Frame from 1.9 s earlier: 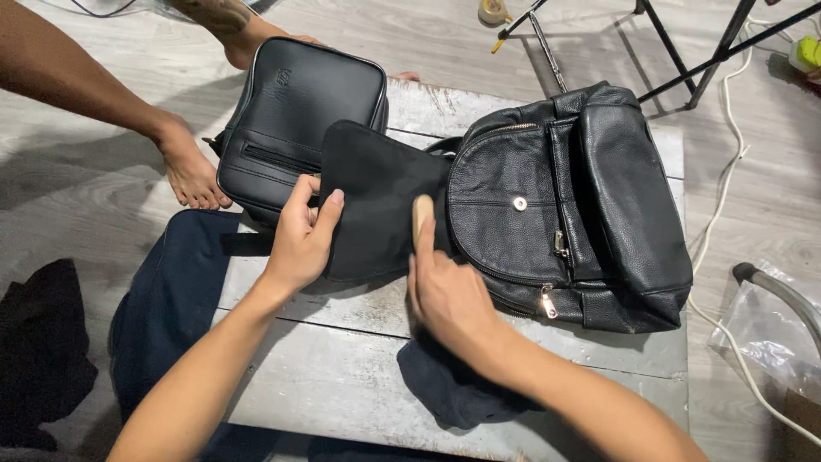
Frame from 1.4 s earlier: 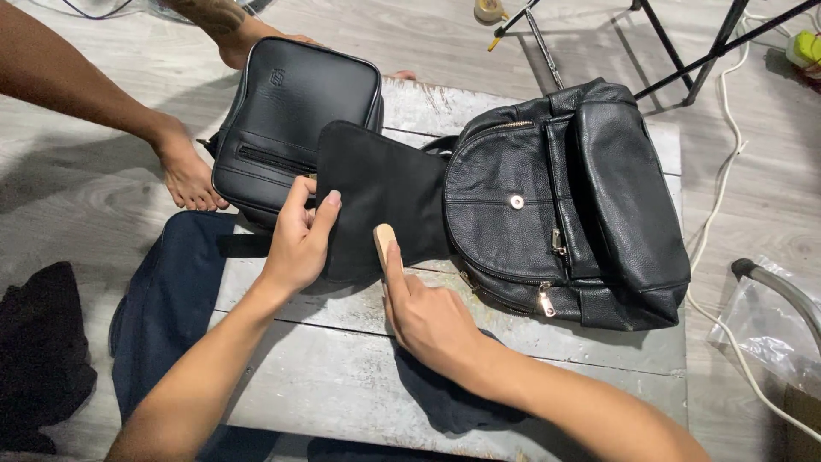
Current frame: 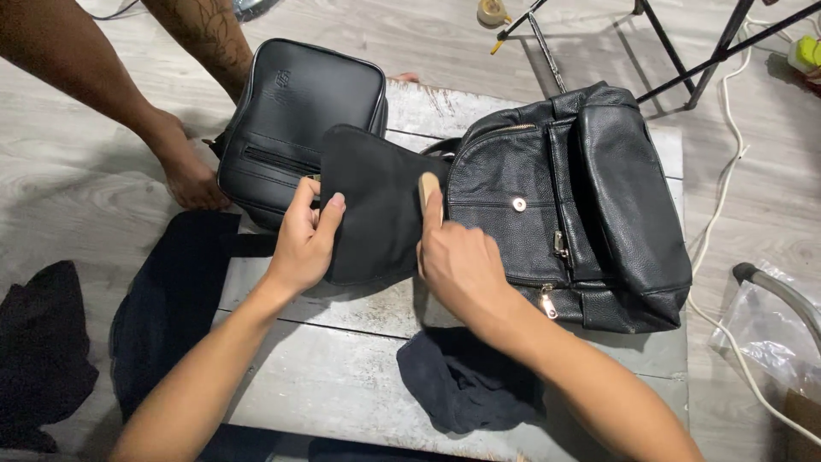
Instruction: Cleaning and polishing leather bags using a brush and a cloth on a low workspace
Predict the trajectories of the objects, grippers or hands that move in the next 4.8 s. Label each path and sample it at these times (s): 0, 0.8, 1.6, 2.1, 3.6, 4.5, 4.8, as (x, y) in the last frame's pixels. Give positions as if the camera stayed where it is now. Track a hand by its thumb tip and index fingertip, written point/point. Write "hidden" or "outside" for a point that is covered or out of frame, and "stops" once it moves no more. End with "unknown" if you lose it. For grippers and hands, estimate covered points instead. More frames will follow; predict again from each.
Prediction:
wooden-handled brush: (430, 203) (379, 227) (366, 232) (373, 180) (345, 266) (373, 252) (384, 270)
left hand: (337, 199)/(340, 205) (339, 197)/(343, 200) (340, 195)/(356, 172) (332, 198)/(343, 178) (304, 188)/(352, 167) (323, 181)/(326, 167) (341, 189)/(337, 163)
right hand: (430, 241)/(441, 191) (383, 267)/(384, 214) (375, 276)/(368, 221) (383, 223)/(377, 171) (369, 315)/(352, 260) (398, 295)/(376, 269) (413, 318)/(387, 264)

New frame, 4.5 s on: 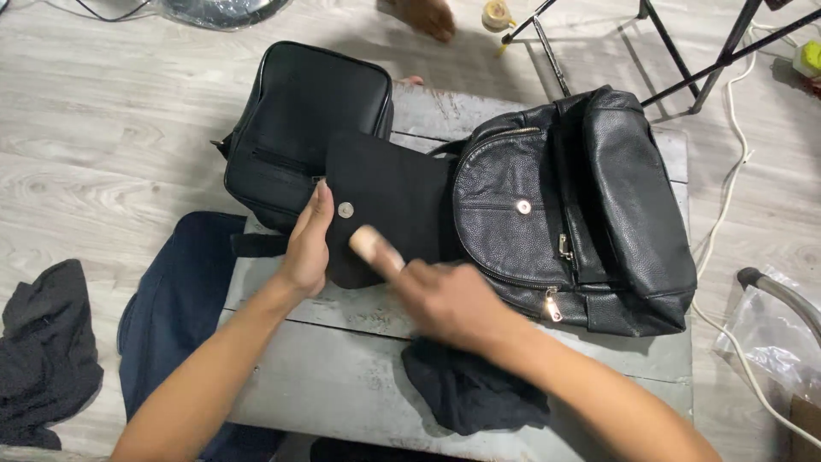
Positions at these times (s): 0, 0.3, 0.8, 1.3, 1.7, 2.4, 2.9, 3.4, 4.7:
wooden-handled brush: (378, 253) (390, 271) (449, 242) (542, 169) (532, 196) stops
small dark navy cloth: (472, 388) (472, 388) (472, 388) (472, 388) (472, 388) (434, 220) (333, 248) (437, 179) (379, 320)
left hand: (331, 182)/(333, 169) (348, 190)/(344, 165) (340, 195)/(347, 169) (342, 196)/(353, 169) (342, 195)/(352, 169) (333, 191)/(348, 163) (332, 191)/(348, 164) (329, 195)/(345, 168) (336, 204)/(333, 173)
right hand: (403, 296)/(382, 269) (418, 318)/(393, 264) (469, 297)/(453, 234) (540, 199)/(549, 160) (442, 416)/(434, 320) (445, 238)/(454, 226) (349, 266)/(346, 249) (433, 201)/(439, 202) (407, 343)/(384, 313)

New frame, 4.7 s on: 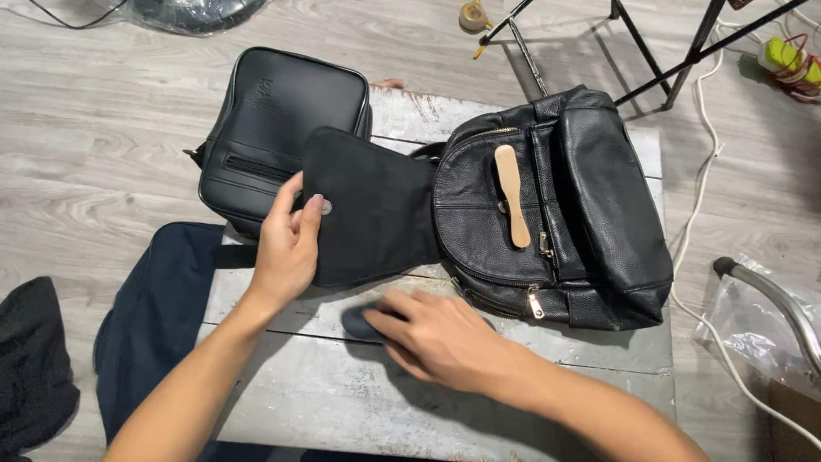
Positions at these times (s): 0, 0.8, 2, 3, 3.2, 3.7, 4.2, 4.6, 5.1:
wooden-handled brush: (512, 195) (516, 180) (464, 196) (448, 209) (494, 170) (480, 220) (502, 226) (488, 257) (502, 267)
small dark navy cloth: (366, 322) (448, 358) stops
left hand: (320, 207)/(317, 175) (471, 291)/(485, 244) (463, 265)/(438, 201) (457, 264)/(437, 209) (463, 264)/(440, 204) stops
right hand: (394, 344)/(370, 314) (520, 203)/(532, 168) (470, 226)/(479, 185) (458, 240)/(458, 197) (492, 196)/(503, 161) (487, 253)/(488, 213) (512, 260)/(512, 219) (497, 294)/(495, 252) (511, 307)/(509, 263)

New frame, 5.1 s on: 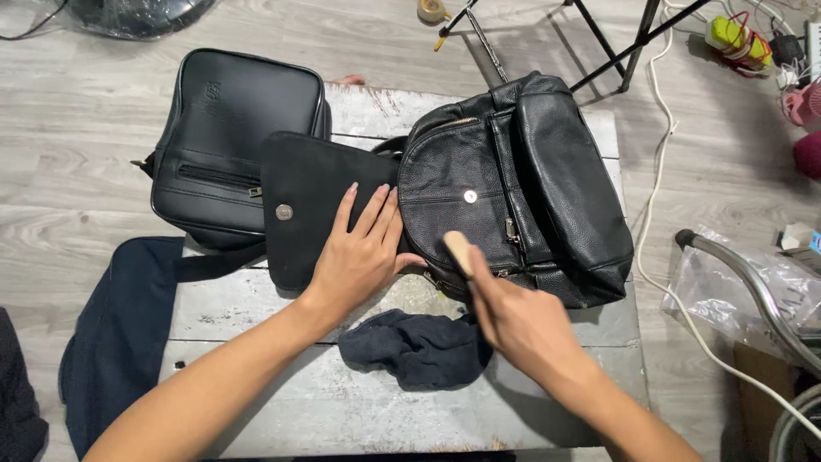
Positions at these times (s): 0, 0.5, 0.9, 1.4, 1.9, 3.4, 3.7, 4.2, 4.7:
wooden-handled brush: (463, 257) (475, 218) (502, 220) (503, 224) (491, 254) (491, 263) (455, 259) (419, 191) (431, 164)
right hand: (476, 295)/(471, 252) (482, 254)/(485, 214) (507, 260)/(511, 213) (513, 267)/(514, 217) (496, 293)/(509, 246) (504, 300)/(509, 253) (462, 299)/(472, 251) (417, 232)/(435, 180) (438, 198)/(441, 153)

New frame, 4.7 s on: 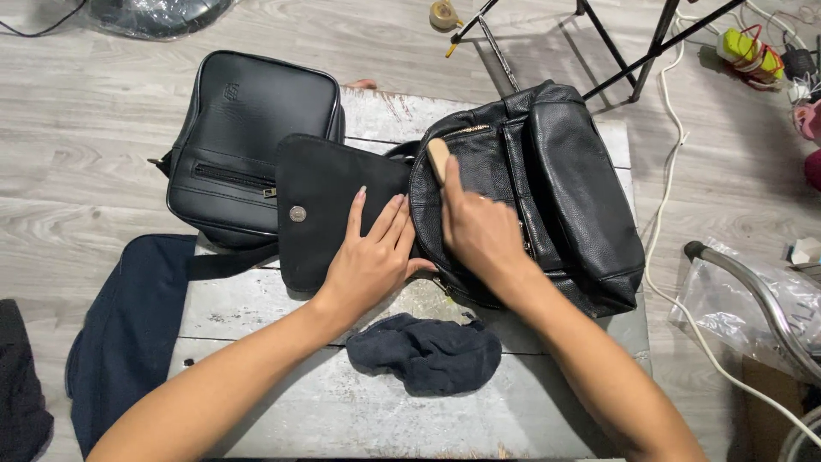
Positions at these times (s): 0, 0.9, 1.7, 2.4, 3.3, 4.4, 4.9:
wooden-handled brush: (441, 167) (504, 200) (404, 216) (491, 260) (376, 362) (382, 375) (382, 375)
small dark navy cloth: (425, 354) (425, 354) (425, 354) (462, 361) (337, 237) (464, 338) (466, 316)
left hand: (437, 261)/(411, 211) (439, 262)/(412, 211) (420, 247)/(409, 221) (452, 419)/(468, 324) (313, 230)/(363, 179) (441, 351)/(475, 335) (436, 348)/(459, 308)
right hand: (447, 201)/(451, 156) (507, 234)/(517, 195) (414, 250)/(416, 205) (502, 288)/(503, 245) (403, 371)/(387, 349) (473, 295)/(458, 288) (468, 355)/(474, 273)

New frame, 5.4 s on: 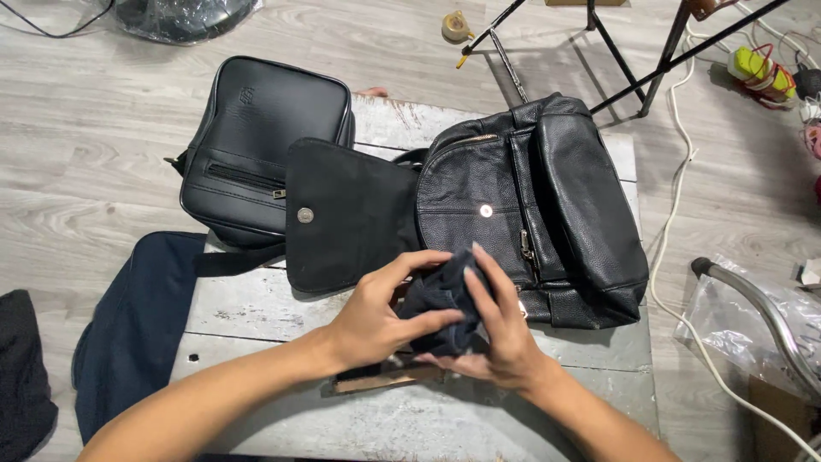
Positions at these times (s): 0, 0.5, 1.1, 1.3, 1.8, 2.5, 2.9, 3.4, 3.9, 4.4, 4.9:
small dark navy cloth: (443, 305) (476, 312) (458, 279) (442, 248) (446, 266) (459, 278) (462, 271) (468, 274) (469, 280) (462, 271) (451, 280)
left hand: (450, 321)/(447, 257) (424, 312)/(455, 287) (433, 286)/(441, 245) (379, 224)/(391, 211) (429, 316)/(449, 303) (442, 305)/(455, 275) (438, 302)/(442, 290) (442, 302)/(435, 295) (448, 337)/(438, 325) (425, 301)/(417, 306) (416, 282)/(421, 287)
right hand: (425, 357)/(465, 275) (480, 343)/(487, 276) (493, 295)/(500, 264) (523, 258)/(531, 250) (449, 316)/(451, 289) (472, 297)/(461, 303) (480, 280)/(479, 274) (469, 305)/(458, 295) (482, 332)/(500, 323) (448, 302)/(515, 278) (479, 281)/(495, 291)

